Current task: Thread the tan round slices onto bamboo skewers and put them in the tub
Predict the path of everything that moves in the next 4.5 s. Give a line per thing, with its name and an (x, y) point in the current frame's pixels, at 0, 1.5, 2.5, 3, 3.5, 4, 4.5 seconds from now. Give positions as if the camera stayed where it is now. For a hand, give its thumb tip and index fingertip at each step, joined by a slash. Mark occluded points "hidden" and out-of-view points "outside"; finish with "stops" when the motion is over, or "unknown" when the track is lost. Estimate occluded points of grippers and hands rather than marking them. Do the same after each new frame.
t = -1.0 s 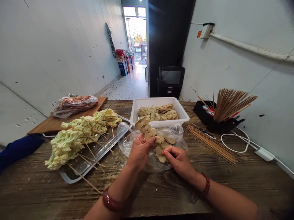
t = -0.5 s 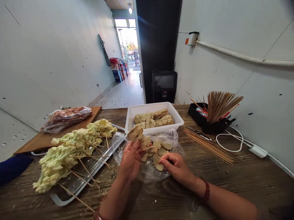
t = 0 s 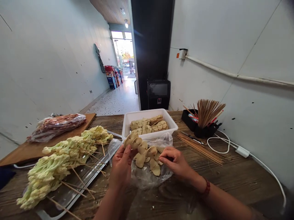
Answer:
bamboo skewer loaded with tan slices: (139, 145) (138, 128) (145, 126) (140, 127) (140, 128) (140, 129) (137, 125)
right hand: (160, 157)/(160, 162) (137, 125)/(138, 121) (145, 111)/(143, 112) (144, 117)/(142, 118) unknown

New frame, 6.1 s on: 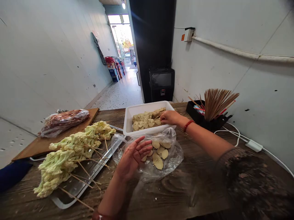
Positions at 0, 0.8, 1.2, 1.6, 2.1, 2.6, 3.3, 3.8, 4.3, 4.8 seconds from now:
thin bamboo skewer: hidden hidden hidden hidden hidden hidden hidden (200, 147) (173, 162) (174, 162)
left hand: (137, 142)/(144, 137) (141, 143)/(143, 141) (142, 145)/(144, 142) (143, 144)/(144, 141) (144, 144)/(144, 140) (144, 144)/(144, 141) (144, 144)/(145, 142) (140, 144)/(140, 142) (142, 150)/(142, 150) (143, 151)/(144, 151)

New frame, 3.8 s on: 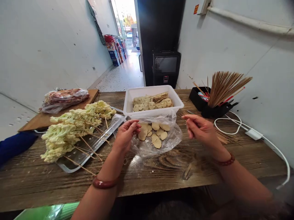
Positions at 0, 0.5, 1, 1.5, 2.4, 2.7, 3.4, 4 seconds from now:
thin bamboo skewer: (198, 127) (170, 141) (171, 140) (172, 144) (170, 140) (169, 142) (162, 149) (165, 151)
large tan oval slice: hidden hidden hidden (144, 129) (152, 135) (151, 132) (144, 125) (144, 126)
left hand: (138, 123)/(138, 122) (140, 131)/(140, 130) (141, 131)/(142, 132) (144, 128)/(144, 124) (151, 134)/(152, 128) (151, 135)/(149, 134) (145, 127)/(144, 124) (145, 128)/(143, 125)
right hand: (187, 121)/(182, 119) (156, 133)/(156, 136) (162, 131)/(160, 134) (161, 131)/(159, 136) (158, 132)/(157, 135) (158, 132)/(157, 134) (156, 140)/(153, 145) (156, 141)/(149, 141)

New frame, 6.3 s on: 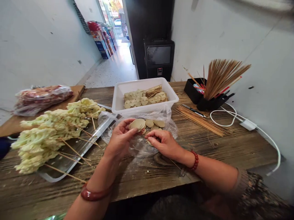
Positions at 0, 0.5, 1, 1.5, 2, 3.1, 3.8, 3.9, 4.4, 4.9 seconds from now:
left hand: (139, 129)/(135, 121) (134, 128)/(131, 122) (134, 128)/(131, 122) (136, 129)/(133, 121) (135, 128)/(132, 120) (137, 128)/(132, 120) (137, 128)/(133, 119) (138, 128)/(133, 118) (133, 125)/(137, 122) (134, 126)/(137, 128)

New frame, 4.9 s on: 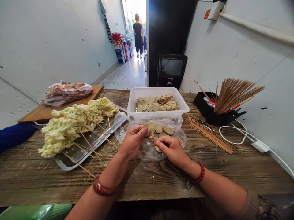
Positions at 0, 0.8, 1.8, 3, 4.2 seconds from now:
thin bamboo skewer: (167, 157) (169, 155) (180, 151) (173, 156) (172, 156)
large tan oval slice: (149, 128) (156, 131) (161, 125) (155, 135) (154, 135)
left hand: (149, 128)/(150, 130) (156, 132)/(157, 136) (145, 133)/(146, 134) (143, 126)/(139, 120) (146, 128)/(143, 120)
right hand: (156, 143)/(156, 148) (157, 140)/(157, 146) (165, 134)/(163, 139) (160, 144)/(158, 148) (159, 144)/(159, 149)

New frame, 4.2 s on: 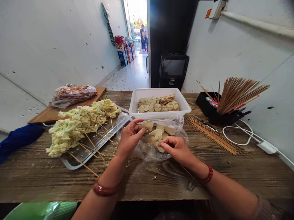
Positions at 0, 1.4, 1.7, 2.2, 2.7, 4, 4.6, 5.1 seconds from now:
left hand: (148, 128)/(144, 121) (148, 130)/(147, 126) (147, 129)/(147, 129) (146, 129)/(146, 130) (146, 128)/(146, 130) (149, 129)/(149, 131) (148, 128)/(148, 128) (149, 129)/(150, 129)

